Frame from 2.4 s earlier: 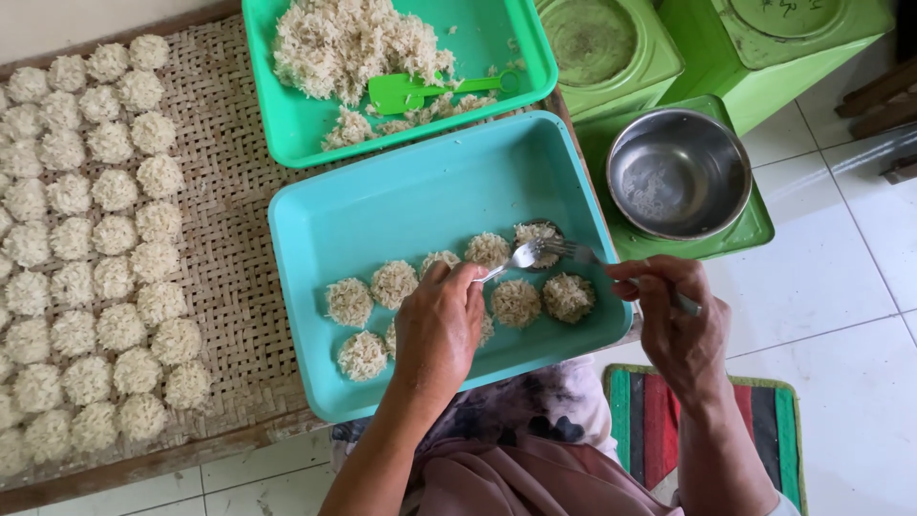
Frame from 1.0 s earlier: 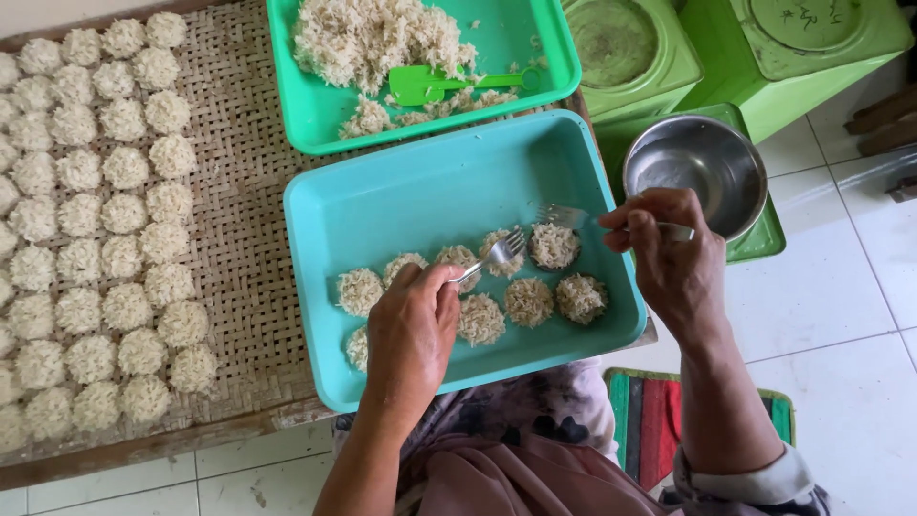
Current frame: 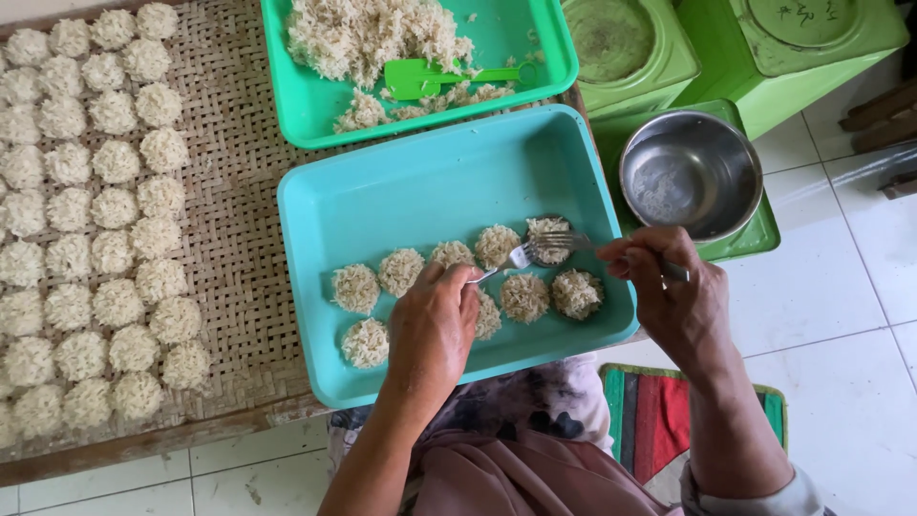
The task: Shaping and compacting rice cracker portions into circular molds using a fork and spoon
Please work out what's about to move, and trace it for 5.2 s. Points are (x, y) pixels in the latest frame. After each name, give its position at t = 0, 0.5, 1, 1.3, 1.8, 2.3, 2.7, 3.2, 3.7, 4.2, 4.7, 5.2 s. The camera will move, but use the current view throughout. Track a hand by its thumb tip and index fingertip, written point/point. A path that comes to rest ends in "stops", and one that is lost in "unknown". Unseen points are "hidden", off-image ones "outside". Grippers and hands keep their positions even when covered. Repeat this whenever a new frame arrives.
metal fork: (491, 271) (495, 269) (474, 272) (496, 267) (466, 262) (484, 270) (494, 265) (512, 261) (523, 258) (495, 273) (487, 273) (486, 271)
metal fork: (609, 252) (624, 241) (604, 227) (629, 242) (618, 229) (627, 235) (648, 245) (645, 245) (649, 254) (639, 262) (635, 259) (622, 260)
left hand: (470, 291)/(479, 279) (474, 291)/(476, 280) (454, 293)/(461, 278) (477, 286)/(483, 274) (446, 286)/(455, 268) (461, 291)/(464, 277) (470, 287)/(472, 274) (491, 280)/(498, 268) (503, 277)/(508, 265) (473, 293)/(475, 275) (467, 292)/(477, 280) (463, 290)/(473, 276)
right hand: (630, 245)/(618, 248) (643, 230)/(637, 230) (622, 200)/(616, 210) (654, 226)/(650, 222) (639, 211)/(631, 215) (658, 212)/(647, 217) (668, 233)/(676, 233) (661, 235)/(661, 239) (665, 257)/(658, 255) (656, 266)/(659, 260) (647, 254)/(640, 255) (631, 255)/(626, 255)

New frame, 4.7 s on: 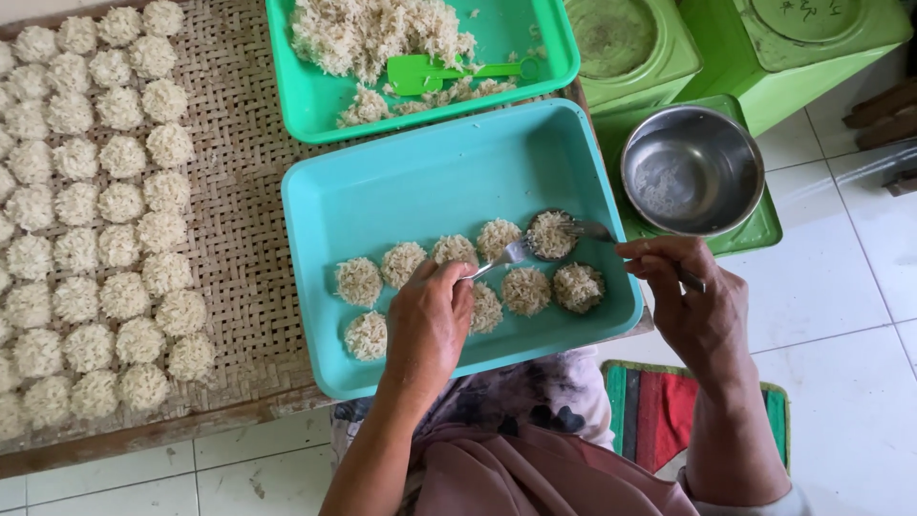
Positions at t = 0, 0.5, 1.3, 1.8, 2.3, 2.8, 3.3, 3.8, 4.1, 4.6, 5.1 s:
metal fork: (487, 267) (487, 264) (493, 261) (515, 307) (527, 317) (511, 262) (502, 262) (502, 265) (500, 269) (501, 268) (495, 264)
metal fork: (633, 252) (621, 253) (626, 244) (659, 305) (670, 318) (650, 263) (638, 257) (643, 256) (637, 256) (622, 262) (629, 259)
left hand: (468, 285)/(477, 274) (464, 283)/(474, 270) (473, 280)/(475, 268) (493, 324)/(495, 311) (507, 331)/(507, 318) (491, 283)/(498, 267) (483, 281)/(490, 268) (481, 285)/(490, 273) (478, 289)/(488, 278) (481, 285)/(490, 274) (475, 282)/(484, 269)
right hand: (645, 248)/(639, 248) (629, 248)/(625, 249) (640, 253)/(639, 246) (689, 298)/(688, 292) (696, 314)/(697, 308) (679, 264)/(668, 262) (651, 255)/(638, 255) (664, 253)/(648, 258) (648, 253)/(637, 256) (638, 256)/(624, 259) (650, 255)/(639, 258)

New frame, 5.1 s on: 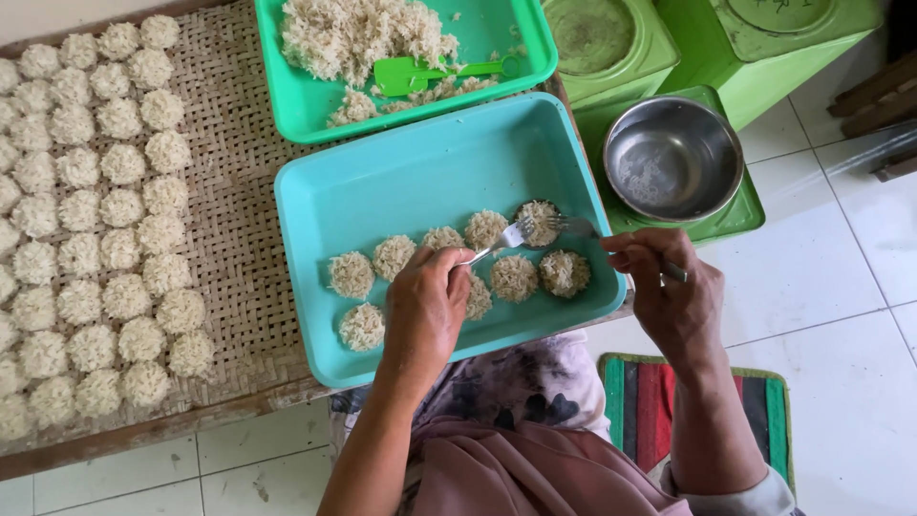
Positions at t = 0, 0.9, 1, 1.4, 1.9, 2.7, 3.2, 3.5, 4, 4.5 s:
metal fork: (484, 251) (481, 253) (490, 270) (513, 299) (515, 300) (508, 300) (514, 290) (509, 287) (509, 301) (496, 303)
metal fork: (613, 242) (590, 234) (611, 241) (650, 280) (640, 291) (632, 280) (614, 277) (625, 298) (634, 284) (606, 282)
left hand: (465, 269)/(474, 256) (462, 274)/(472, 262) (468, 288)/(478, 276) (489, 317)/(492, 305) (492, 319)/(494, 307) (486, 312)/(488, 302) (491, 304)/(492, 295) (485, 306)/(487, 295) (489, 317)/(491, 308) (472, 320)/(478, 309)
right hand: (633, 238)/(623, 241) (609, 229)/(602, 232) (625, 231)/(617, 234) (679, 270)/(676, 271) (666, 288)/(664, 284) (646, 280)/(645, 274) (631, 280)/(626, 270) (643, 296)/(638, 286) (650, 281)/(650, 278) (615, 276)/(609, 275)

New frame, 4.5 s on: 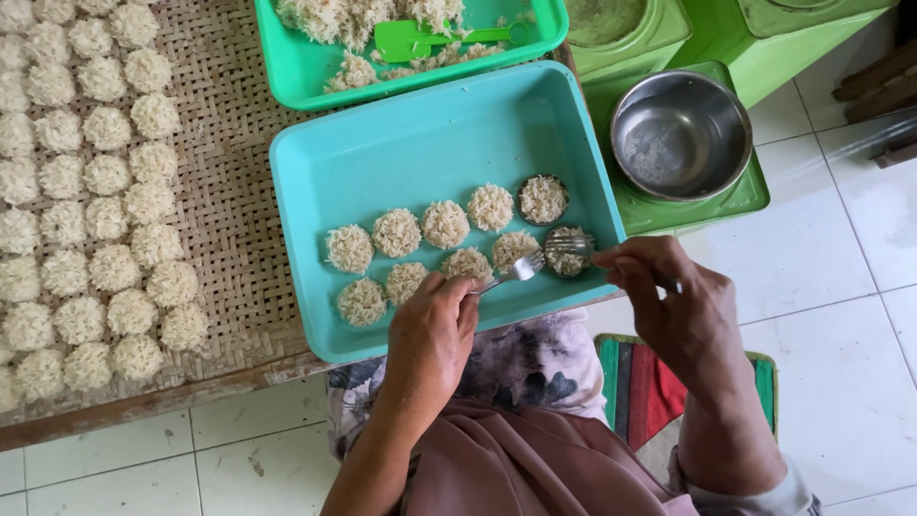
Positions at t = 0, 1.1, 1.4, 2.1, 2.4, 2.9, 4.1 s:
metal fork: (497, 282) (514, 271) (511, 274) (507, 284) (511, 289) (506, 275) (503, 270)
metal fork: (613, 261) (618, 254) (629, 256) (632, 264) (617, 258) (647, 266) (611, 242)
left hand: (473, 300)/(479, 288) (493, 287)/(498, 276) (492, 290)/(493, 277) (487, 303)/(489, 292) (489, 307)/(491, 297) (487, 294)/(487, 281) (490, 284)/(495, 273)
right hand: (623, 255)/(617, 255) (630, 252)/(627, 250) (649, 265)/(649, 254) (641, 278)/(642, 262) (622, 273)/(620, 259) (667, 276)/(663, 266) (623, 240)/(617, 240)

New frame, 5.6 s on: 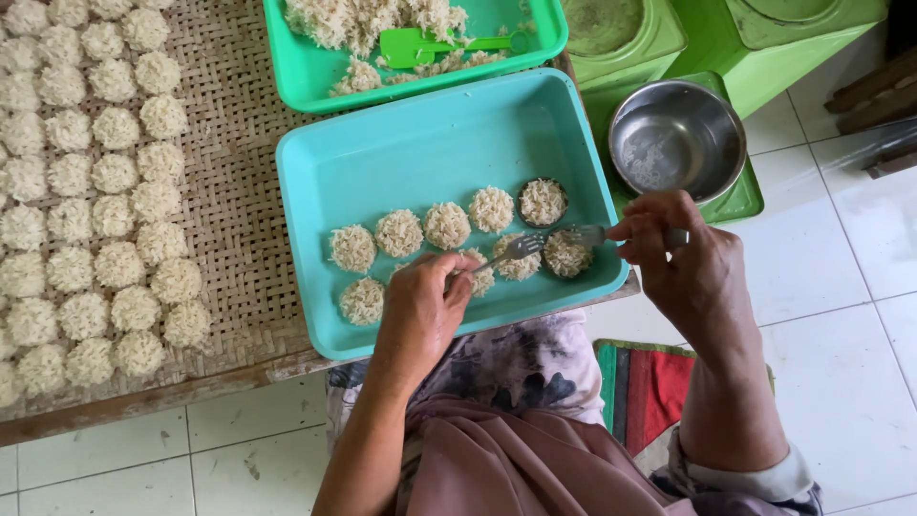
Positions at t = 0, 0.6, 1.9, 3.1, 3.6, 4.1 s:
metal fork: (487, 262) (506, 280) (342, 230) (312, 211) (314, 206) (322, 202)
metal fork: (620, 235) (640, 257) (334, 271) (312, 257) (310, 250) (315, 247)
metal ring mold: (542, 202) (542, 202) (532, 201) (352, 185) (345, 193) (345, 197)
left hand: (470, 285)/(473, 267) (482, 299)/(485, 286) (326, 256)/(341, 267) (301, 243)/(312, 230) (303, 240)/(314, 228) (311, 237)/(321, 228)
right hand: (637, 228)/(640, 211) (658, 270)/(656, 256) (553, 187)/(538, 183) (358, 157)/(354, 154) (350, 163)/(339, 165) (544, 180)/(551, 169)

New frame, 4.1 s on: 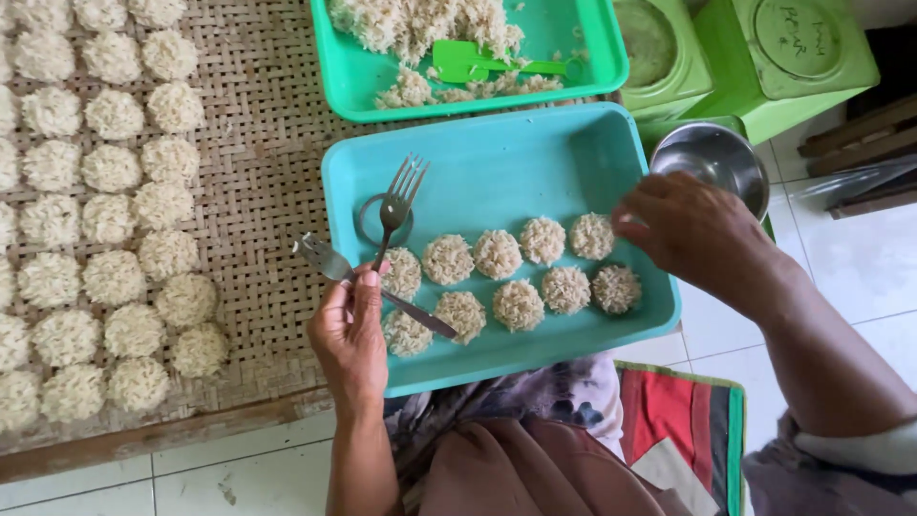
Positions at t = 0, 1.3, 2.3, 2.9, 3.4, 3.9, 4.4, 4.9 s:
metal fork: (385, 239) (400, 249) (399, 250) (397, 249) (393, 254) (395, 247) (401, 243) (408, 244)
metal ring mold: (616, 290) (620, 299) (618, 297) (626, 297) (450, 209) (432, 213) stops
right hand: (616, 232)/(620, 221) (622, 272)/(626, 272) (639, 280)/(626, 277) (633, 271)/(636, 268) (460, 179)/(461, 179) (470, 187)/(463, 185) (711, 213)/(701, 203) (719, 204)/(704, 201)

